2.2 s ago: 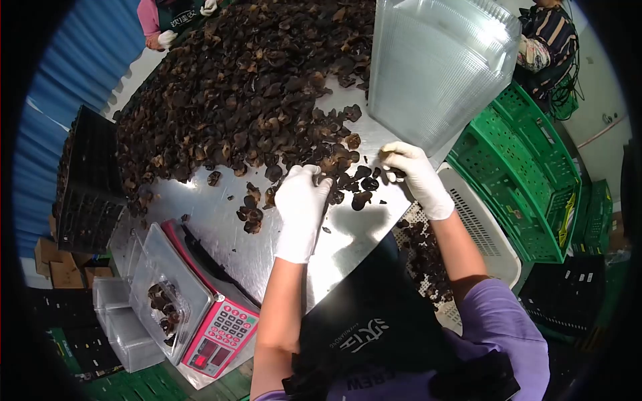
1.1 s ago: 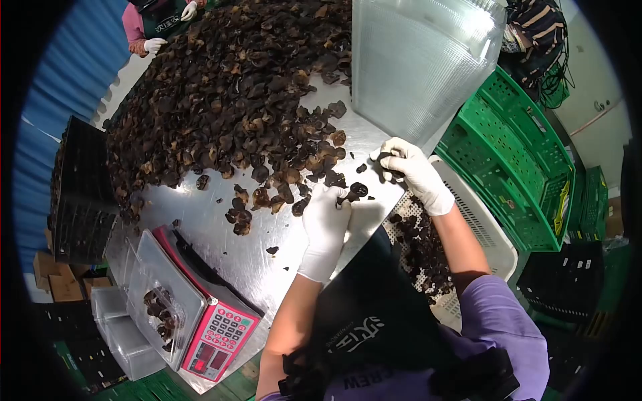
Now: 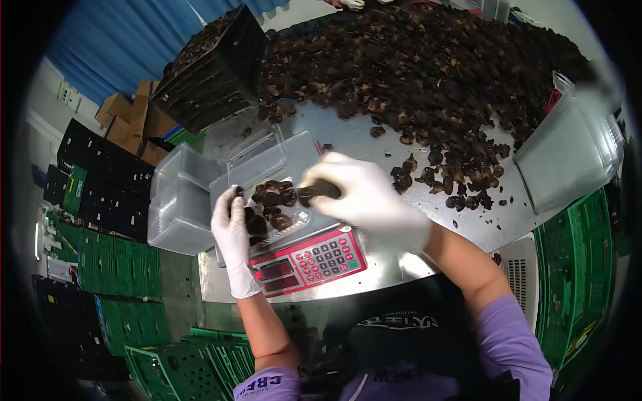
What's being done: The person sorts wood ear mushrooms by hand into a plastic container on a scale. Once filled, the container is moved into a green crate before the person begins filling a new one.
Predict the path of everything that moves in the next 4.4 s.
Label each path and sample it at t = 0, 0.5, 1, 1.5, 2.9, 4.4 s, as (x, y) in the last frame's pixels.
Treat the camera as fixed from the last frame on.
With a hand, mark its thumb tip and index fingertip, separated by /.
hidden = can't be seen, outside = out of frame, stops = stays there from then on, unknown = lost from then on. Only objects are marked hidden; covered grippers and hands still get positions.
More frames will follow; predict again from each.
handful of wood ear mushrooms: (318, 191) (273, 205) stops
small handful of wood ear mushrooms: (239, 194) (238, 213) hidden hidden hidden hidden
heap of wood ear mushrooms: hidden hidden hidden (471, 101) (460, 161) (447, 163)
left hand: (236, 197)/(233, 186) (357, 235)/(357, 214) (408, 180)/(373, 162) (439, 137)/(411, 119) (445, 106)/(442, 107) (413, 266)/(413, 232)
right hand: (317, 204)/(313, 187) (340, 168)/(329, 140) (489, 230)/(514, 204) (473, 228)/(505, 196) (467, 242)/(502, 203) (485, 222)/(494, 210)

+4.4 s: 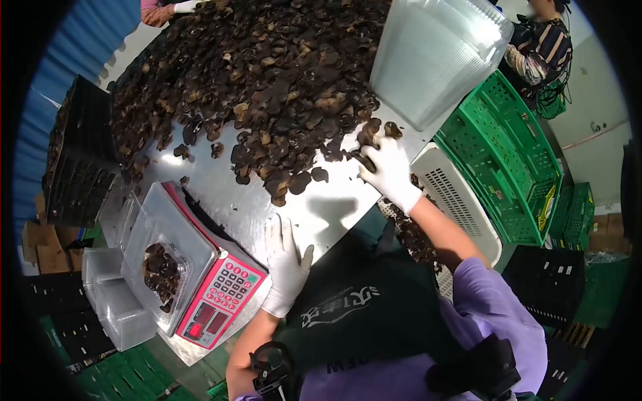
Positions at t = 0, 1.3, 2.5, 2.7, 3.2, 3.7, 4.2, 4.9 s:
handful of wood ear mushrooms: hidden hidden (325, 174) (293, 191) (264, 190) (287, 201) (265, 203) (129, 303)
small handful of wood ear mushrooms: hidden hidden hidden (250, 198) (256, 208) (262, 217) (269, 226) (156, 279)
left hand: (309, 249)/(287, 221) (296, 229)/(270, 206) (264, 199)/(249, 191) (257, 189)/(254, 197) (269, 200)/(254, 191) (239, 174)/(235, 172) (272, 231)/(248, 206) (172, 271)/(152, 259)
right hand: (361, 170)/(365, 153) (388, 195)/(387, 178) (331, 164)/(318, 157) (290, 201)/(288, 184) (280, 190)/(271, 176) (309, 200)/(292, 183) (283, 212)/(269, 178) (176, 262)/(158, 253)

